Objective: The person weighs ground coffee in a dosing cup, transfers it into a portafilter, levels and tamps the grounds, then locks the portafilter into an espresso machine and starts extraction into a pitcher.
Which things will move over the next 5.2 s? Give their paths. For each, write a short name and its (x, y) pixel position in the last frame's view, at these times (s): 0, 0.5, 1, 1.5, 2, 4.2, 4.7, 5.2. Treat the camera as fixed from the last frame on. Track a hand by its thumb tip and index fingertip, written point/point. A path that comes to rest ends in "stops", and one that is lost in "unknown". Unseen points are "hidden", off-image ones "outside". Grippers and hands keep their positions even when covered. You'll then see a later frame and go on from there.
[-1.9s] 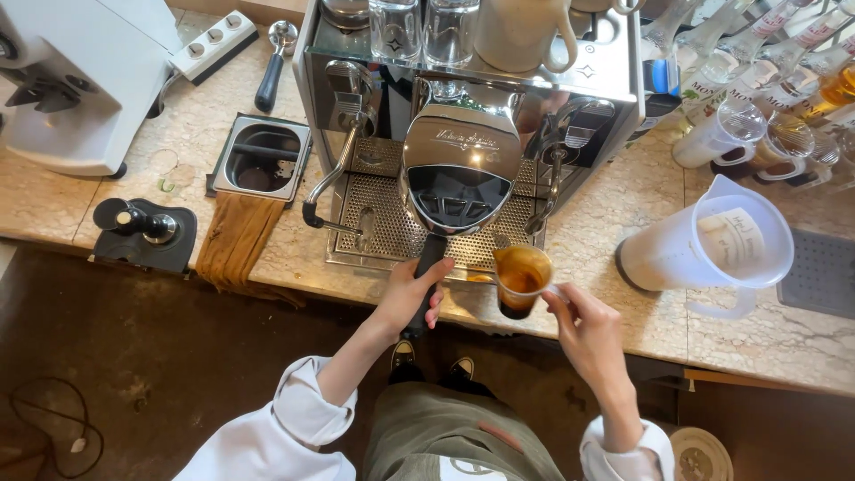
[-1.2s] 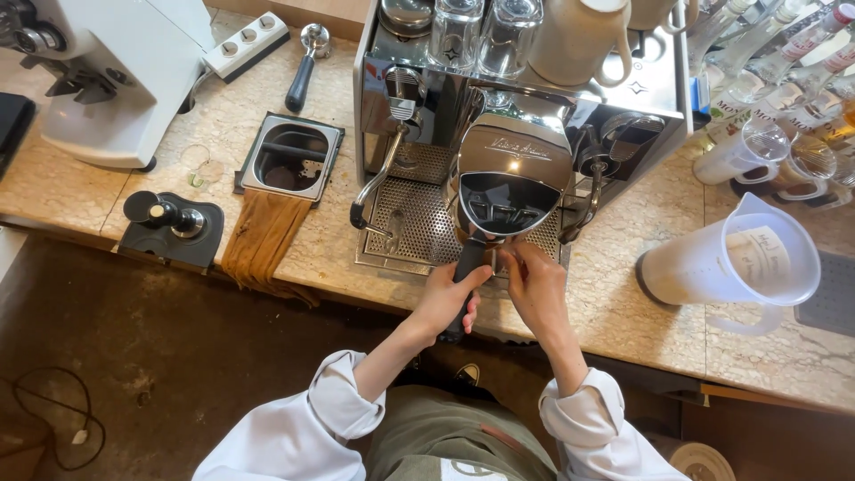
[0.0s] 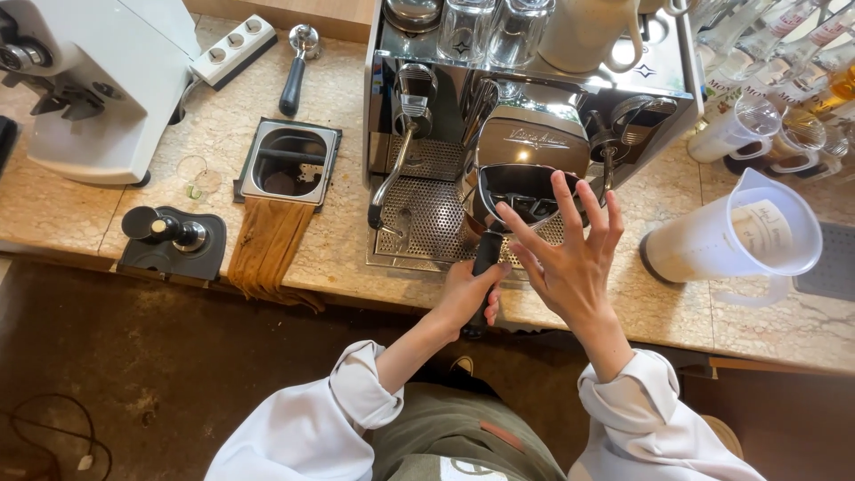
right hand: (511, 242)/(499, 206) (531, 224)/(495, 206) (564, 251)/(561, 245) (517, 245)/(522, 236) (802, 269)/(805, 282) unknown

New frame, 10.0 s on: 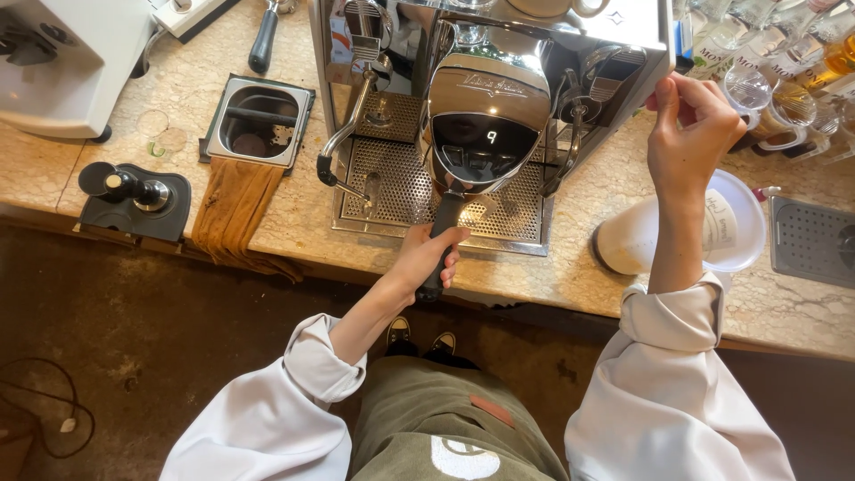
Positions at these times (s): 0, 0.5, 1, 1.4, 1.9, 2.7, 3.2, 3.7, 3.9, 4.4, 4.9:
right hand: (665, 76)/(647, 90) (665, 77)/(656, 75) stops

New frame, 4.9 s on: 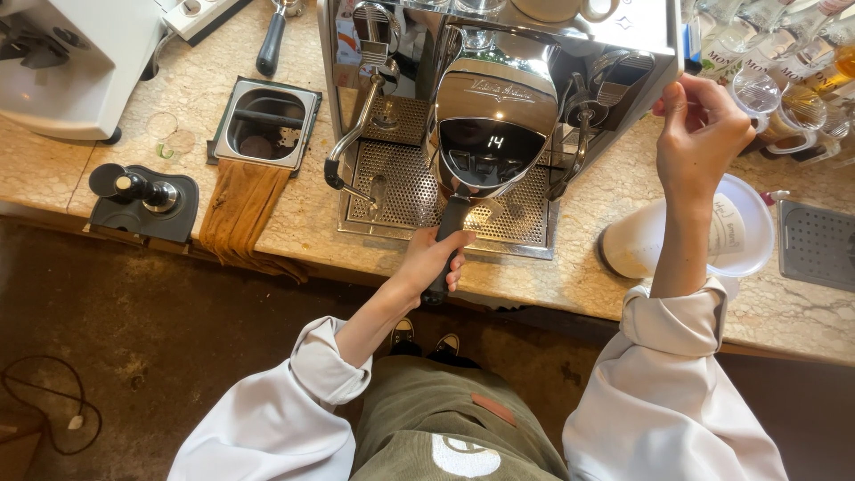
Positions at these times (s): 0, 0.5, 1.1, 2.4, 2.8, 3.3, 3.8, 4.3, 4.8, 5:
right hand: (674, 82)/(666, 80) (672, 81)/(666, 78) (673, 81)/(665, 79) (674, 82)/(666, 78) (673, 82)/(665, 78) (673, 81)/(665, 80) (673, 82)/(665, 80) (672, 81)/(665, 80) (674, 80)/(685, 55) (595, 90)/(609, 59)

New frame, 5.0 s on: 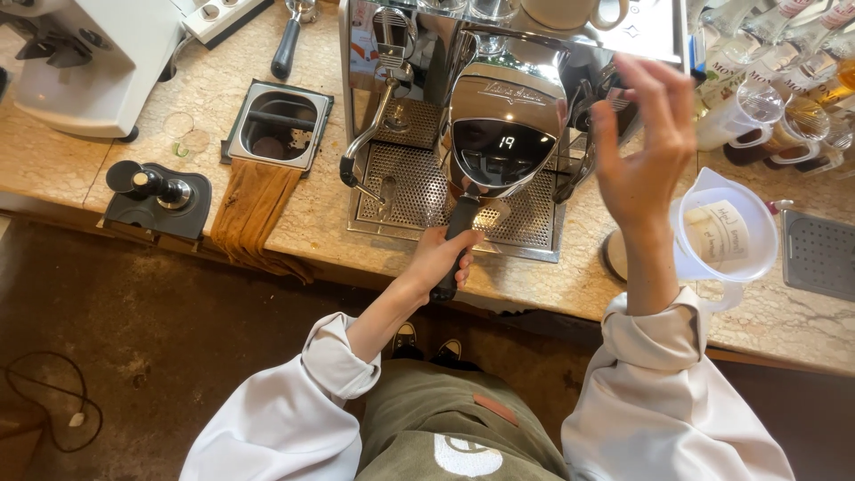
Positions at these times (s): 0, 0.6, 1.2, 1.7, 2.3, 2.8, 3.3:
right hand: (606, 93)/(620, 63) (554, 125)/(550, 96) (556, 128)/(568, 96) (611, 122)/(610, 94) (663, 101)/(693, 58) (658, 102)/(693, 58) (652, 104)/(694, 57)

